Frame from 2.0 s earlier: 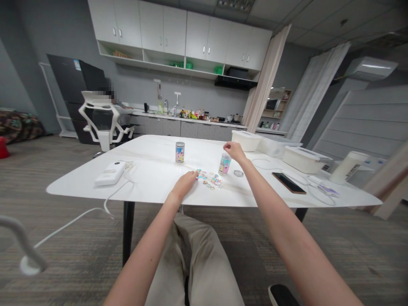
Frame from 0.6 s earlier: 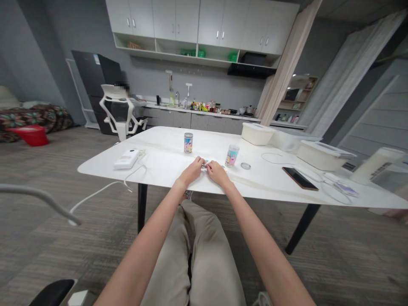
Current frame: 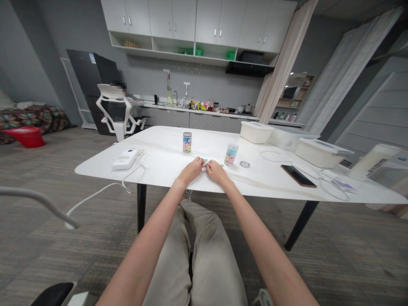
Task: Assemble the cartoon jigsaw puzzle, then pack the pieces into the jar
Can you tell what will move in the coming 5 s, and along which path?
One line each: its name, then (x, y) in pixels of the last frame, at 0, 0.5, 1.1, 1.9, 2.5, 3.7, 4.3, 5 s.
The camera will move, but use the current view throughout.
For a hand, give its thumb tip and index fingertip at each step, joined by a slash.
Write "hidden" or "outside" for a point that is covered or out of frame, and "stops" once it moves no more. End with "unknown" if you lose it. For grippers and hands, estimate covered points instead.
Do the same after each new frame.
small colorful jigsaw puzzle pieces: (205, 166) (204, 166) (204, 165) (204, 164) (204, 165) (213, 169) (213, 169) (208, 168)
right hand: (206, 166)/(204, 170) (205, 167)/(203, 169) (205, 166)/(204, 167) (206, 165)/(205, 163) (207, 165)/(205, 165) (235, 140)/(233, 142) (218, 157)/(218, 159) (215, 172)/(212, 172)

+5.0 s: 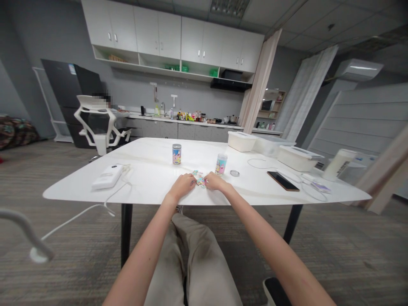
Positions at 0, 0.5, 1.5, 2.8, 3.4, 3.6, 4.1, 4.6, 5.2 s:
open clear jar with blue and pink cartoon label: (221, 165) (221, 165) (221, 165) (220, 164) (209, 168) (205, 170) (203, 174) (211, 164) (213, 165)
left hand: (194, 183)/(197, 184) (194, 182)/(196, 182) (198, 182)/(198, 181) (197, 183)/(199, 184) (191, 172)/(194, 172) (192, 171)/(194, 170) (194, 175)/(197, 172) (193, 177)/(198, 170) (199, 185)/(197, 184)
right hand: (207, 183)/(204, 183) (200, 181)/(197, 181) (199, 181)/(197, 183) (217, 165)/(226, 157) (206, 173)/(208, 162) (205, 176)/(204, 164) (203, 179)/(199, 168) (209, 170)/(212, 158) (210, 168)/(216, 158)

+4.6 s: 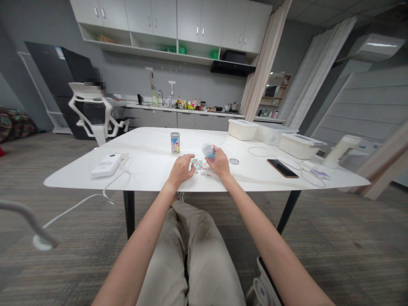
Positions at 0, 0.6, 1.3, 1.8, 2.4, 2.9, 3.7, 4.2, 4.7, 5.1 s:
open clear jar with blue and pink cartoon label: (209, 152) (212, 153) (205, 157) (205, 154) (224, 154) stops
left hand: (192, 165)/(196, 158) (198, 173)/(195, 172) (193, 161)/(192, 162) (189, 162)/(196, 156) (201, 175)/(195, 164) (202, 171)/(198, 163) (199, 169)/(199, 166) (189, 168)/(191, 167) stops
right hand: (207, 158)/(211, 146) (209, 156)/(215, 146) (206, 162)/(204, 151) (205, 160)/(207, 147) (224, 152)/(233, 144) (208, 166)/(203, 164) (209, 166)/(204, 164) (213, 166)/(205, 164) (205, 169)/(201, 166) (205, 168)/(201, 166)

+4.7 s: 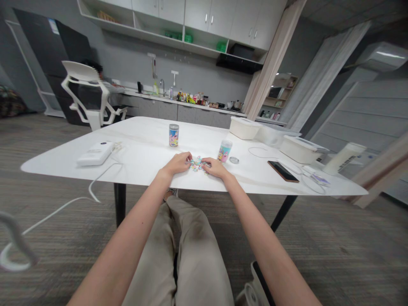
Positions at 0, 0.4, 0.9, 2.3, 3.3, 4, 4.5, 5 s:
open clear jar with blue and pink cartoon label: (224, 151) (224, 151) (224, 151) (219, 153) (217, 152) (218, 153) (215, 151) (213, 152)
left hand: (188, 163)/(192, 161) (189, 161)/(191, 161) (197, 160)/(197, 157) (189, 164)/(192, 160) (192, 166)/(196, 161) (191, 166)/(195, 162) (211, 144)/(210, 140) (212, 145)/(214, 141)
right hand: (203, 166)/(199, 162) (203, 165)/(199, 163) (199, 161)/(197, 161) (215, 155)/(223, 148) (213, 155)/(220, 147) (213, 155)/(220, 147) (211, 158)/(217, 147) (210, 159)/(215, 147)

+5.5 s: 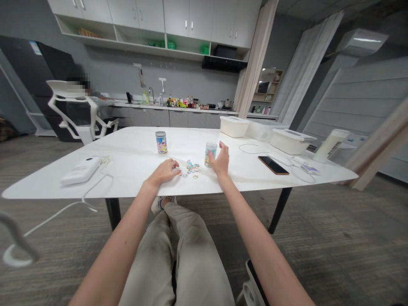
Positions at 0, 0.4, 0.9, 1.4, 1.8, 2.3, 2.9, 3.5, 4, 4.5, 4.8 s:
right hand: (209, 153)/(216, 143) (189, 178)/(190, 168) (194, 173)/(191, 169) (195, 170)/(191, 169) (195, 169)/(192, 166) (198, 172)/(198, 171) (200, 175)/(200, 174) (200, 164)/(199, 163) (211, 145)/(209, 146) (187, 163)/(189, 158) (184, 171)/(183, 168)

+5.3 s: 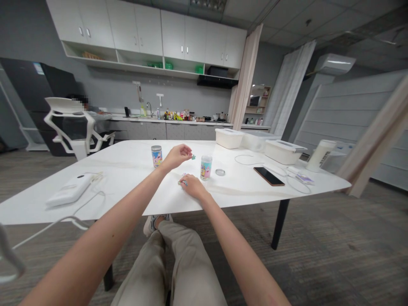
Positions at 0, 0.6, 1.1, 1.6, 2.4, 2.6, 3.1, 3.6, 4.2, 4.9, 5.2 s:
open clear jar with blue and pink cartoon label: (206, 167) (206, 167) (206, 167) (206, 167) (206, 167) (206, 167) (201, 165) (195, 172) (205, 164) (198, 166) (193, 169)
left hand: (193, 157)/(190, 152) (205, 157)/(211, 156) (180, 168)/(183, 167) (182, 183)/(184, 182) (183, 181)/(184, 182) (181, 182)/(183, 183) (178, 176)/(180, 178) (186, 168)/(189, 171) (180, 179)/(180, 175) (180, 184)/(182, 179) (176, 176)/(174, 172)
right hand: (182, 183)/(179, 183) (182, 183)/(180, 184) (187, 182)/(181, 180) (189, 179)/(185, 178) (182, 179)/(184, 169) (187, 173)/(188, 167) (199, 174)/(203, 164) (197, 178)/(196, 166) (199, 169)/(207, 162) (194, 175)/(200, 165) (192, 178)/(196, 166)

